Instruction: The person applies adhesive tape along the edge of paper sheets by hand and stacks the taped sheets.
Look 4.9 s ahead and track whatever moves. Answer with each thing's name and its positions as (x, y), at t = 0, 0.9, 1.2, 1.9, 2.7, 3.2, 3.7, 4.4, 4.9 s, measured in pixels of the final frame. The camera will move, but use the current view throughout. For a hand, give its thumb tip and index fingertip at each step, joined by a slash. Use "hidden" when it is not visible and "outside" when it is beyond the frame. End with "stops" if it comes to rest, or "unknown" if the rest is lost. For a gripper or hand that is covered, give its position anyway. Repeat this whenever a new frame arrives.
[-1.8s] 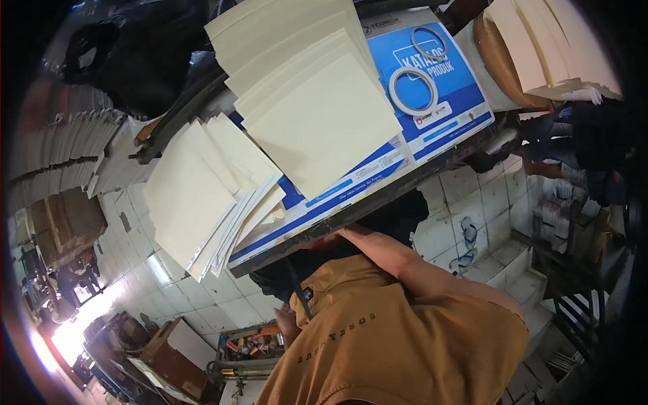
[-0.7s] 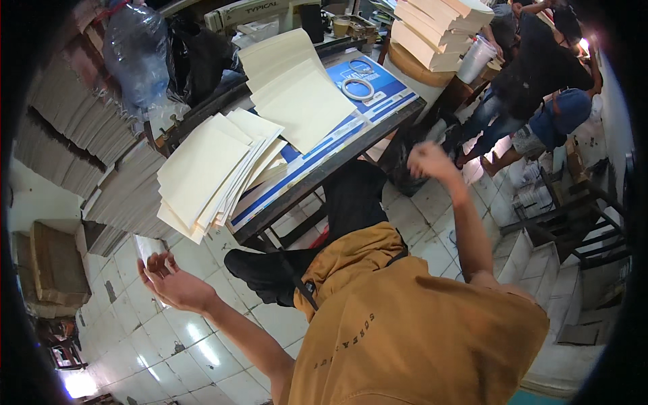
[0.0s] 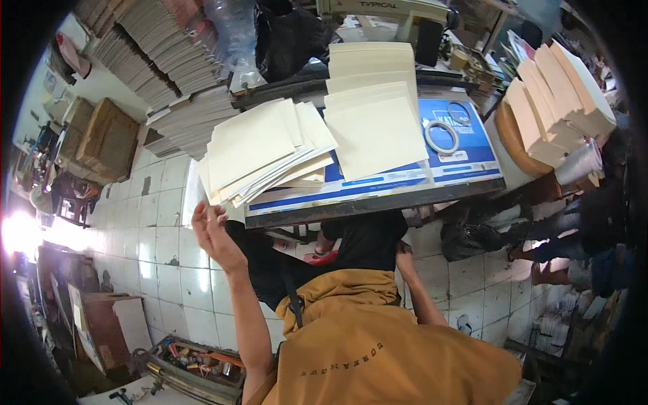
white tape roll: (440, 138) (440, 138) (440, 138) (465, 172) (421, 206) (422, 185) (397, 187) (396, 187) (414, 184)
cream paper sheet: (375, 132) (375, 132) (375, 132) (391, 144) (388, 149) stops
left hand: (204, 215)/(198, 204) (213, 153)/(210, 161) (203, 141)/(187, 139) (404, 202)/(408, 168) (371, 225)/(380, 210) (363, 221)/(359, 186) (353, 215)/(344, 177) (353, 214)/(342, 178) (353, 218)/(353, 185)
right hand: (395, 242)/(394, 239) (305, 168)/(331, 146) (389, 159)/(400, 138) (488, 180)/(479, 171) (384, 215)/(385, 201) (389, 180)/(395, 161) (368, 185)/(371, 161) (368, 186)/(369, 162) (386, 180)/(396, 159)

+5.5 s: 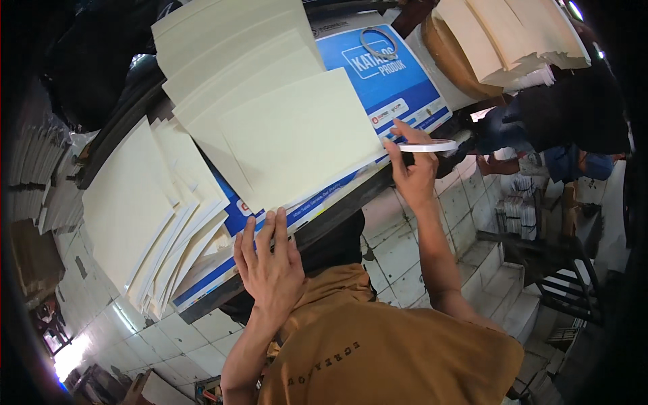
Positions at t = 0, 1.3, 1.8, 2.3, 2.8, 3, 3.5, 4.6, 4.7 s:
white tape roll: (426, 146) (405, 173) (427, 181) (424, 212) (461, 213) (462, 215) (443, 215) (338, 208) (338, 208)
cream paper sheet: (299, 137) (299, 137) (297, 142) (282, 146) (311, 160) (94, 93) (140, 204) stops
left hand: (285, 242)/(280, 211) (328, 195)/(318, 159) (353, 186)/(339, 148) (354, 187)/(334, 148) (370, 200)/(374, 158) unknown
right hand: (387, 141)/(396, 122) (367, 169)/(373, 157) (390, 179)/(400, 157) (381, 215)/(381, 204) (451, 205)/(459, 194) (455, 207)/(465, 197) (422, 206)/(444, 183) (290, 211)/(286, 183) (289, 210)/(286, 183)

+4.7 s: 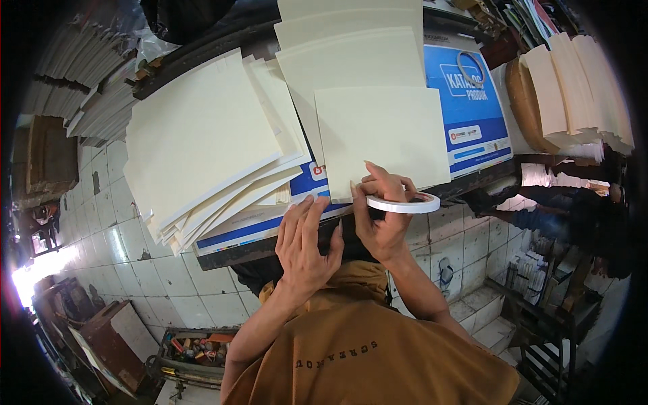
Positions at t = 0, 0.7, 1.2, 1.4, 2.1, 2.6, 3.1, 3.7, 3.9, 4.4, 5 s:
white tape roll: (403, 202) (469, 208) (488, 188) (487, 186) (483, 182) (467, 212) (471, 210) (499, 255) (497, 257) (490, 246) (492, 234)
cream paper sheet: (382, 142) (382, 142) (382, 142) (382, 142) (382, 142) (363, 147) (367, 140) (365, 142) (384, 169) (145, 49) (203, 115)
cream paper sheet: hidden hidden hidden hidden hidden hidden hidden hidden (362, 79) (362, 79) (370, 129)
left hand: (332, 227)/(320, 197) (338, 231)/(334, 199) (338, 232)/(341, 201) (336, 230)/(337, 202) (332, 230)/(331, 196) (406, 201)/(414, 164) (417, 199)/(415, 159) (415, 208)/(412, 165) (411, 232)/(430, 204) (162, 201)/(146, 174) (408, 199)/(404, 151)
right hand: (354, 190)/(366, 163) (435, 188)/(463, 164) (458, 169)/(480, 151) (453, 168)/(473, 147) (447, 167)/(463, 145) (432, 205)/(450, 184) (440, 197)/(451, 177) (469, 234)/(477, 229) (476, 237)/(484, 232) (469, 228)/(479, 222) (462, 213)/(490, 198)

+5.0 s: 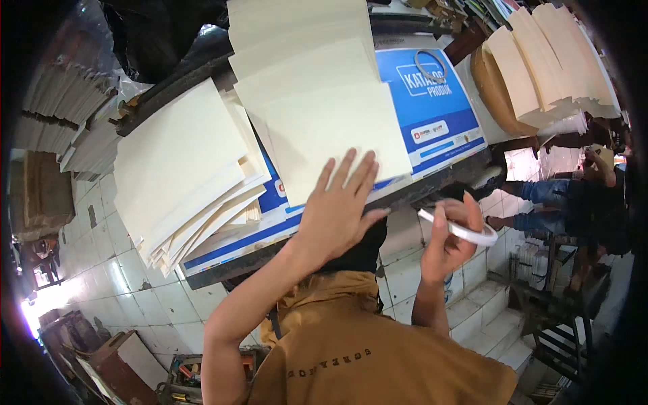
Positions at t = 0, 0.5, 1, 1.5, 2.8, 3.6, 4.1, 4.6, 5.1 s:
white tape roll: (469, 228) (371, 216) (349, 215) (350, 214) (455, 203) (452, 202) (448, 203) (430, 217) (441, 220)
cream paper sheet: (334, 142) (342, 155) (342, 155) (342, 155) (342, 155) (342, 155) (342, 155) (327, 154) (326, 158)
left hand: (380, 205)/(370, 158) (312, 255)/(281, 217) (310, 258)/(277, 220) (308, 260)/(286, 217) (315, 257)/(295, 215) (327, 256)/(308, 215) (325, 255)/(306, 213) (370, 217)/(366, 175) (386, 210)/(380, 173)
right hand: (434, 211)/(461, 192) (326, 213)/(334, 182) (305, 213)/(305, 182) (306, 217)/(306, 186) (422, 187)/(434, 169) (420, 187)/(430, 168) (415, 188)/(424, 171) (394, 203)/(404, 185) (407, 207)/(419, 189)

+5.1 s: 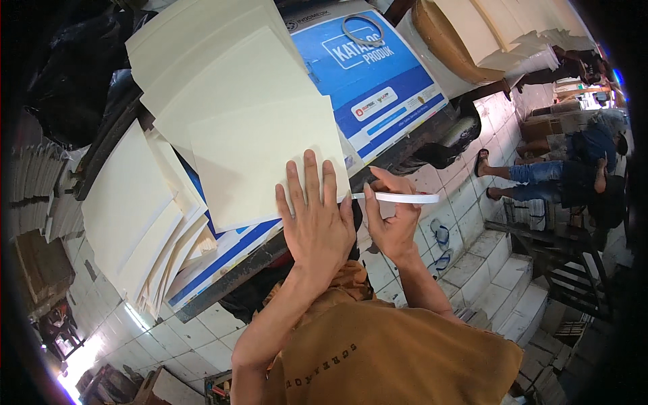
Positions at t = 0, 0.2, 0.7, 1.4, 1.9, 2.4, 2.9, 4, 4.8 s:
white tape roll: (406, 197) (411, 222) (466, 216) (468, 213) (434, 183) (400, 202) (308, 233) stops
cream paper sheet: (268, 162) (270, 161) (238, 152) (134, 212) stops
cream paper sheet: hidden hidden (172, 121) (172, 121) (232, 121) (263, 167) (270, 168) stops
left hand: (343, 200)/(325, 163) (345, 198)/(327, 162) (292, 225)/(291, 164) (302, 208)/(280, 160) (325, 173)/(287, 129) (324, 243)/(287, 195) (287, 275)/(237, 250) (282, 271)/(229, 253) (285, 270)/(229, 256)
right hand: (366, 191)/(373, 170) (374, 211)/(377, 204) (443, 192)/(450, 185) (441, 189)/(460, 172) (391, 170)/(418, 137) (349, 196)/(369, 161) (265, 239)/(253, 211) stops

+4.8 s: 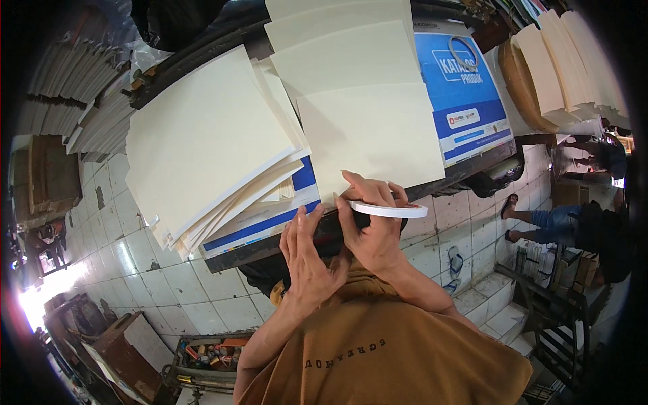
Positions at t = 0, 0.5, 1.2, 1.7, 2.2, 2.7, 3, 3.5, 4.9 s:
white tape roll: (389, 209) (388, 210) (392, 215) (492, 187) (482, 182) (479, 181) (468, 186) (473, 187) (490, 148)
cream paper sheet: (371, 142) (371, 142) (371, 142) (371, 142) (371, 142) (371, 142) (371, 142) (359, 135) (232, 119)
left hand: (340, 244)/(301, 211) (339, 244)/(297, 210) (346, 244)/(319, 207) (344, 242)/(323, 203) (342, 244)/(327, 206) (345, 240)/(326, 198) (404, 203)/(406, 158) (411, 185)/(413, 150) (286, 132)/(268, 93)
right hand: (340, 203)/(344, 172) (339, 205)/(342, 174) (342, 213)/(349, 182) (470, 175)/(477, 156) (449, 168)/(463, 150) (445, 166)/(456, 149) (432, 176)/(443, 159) (440, 179)/(451, 159) (462, 124)/(476, 116)

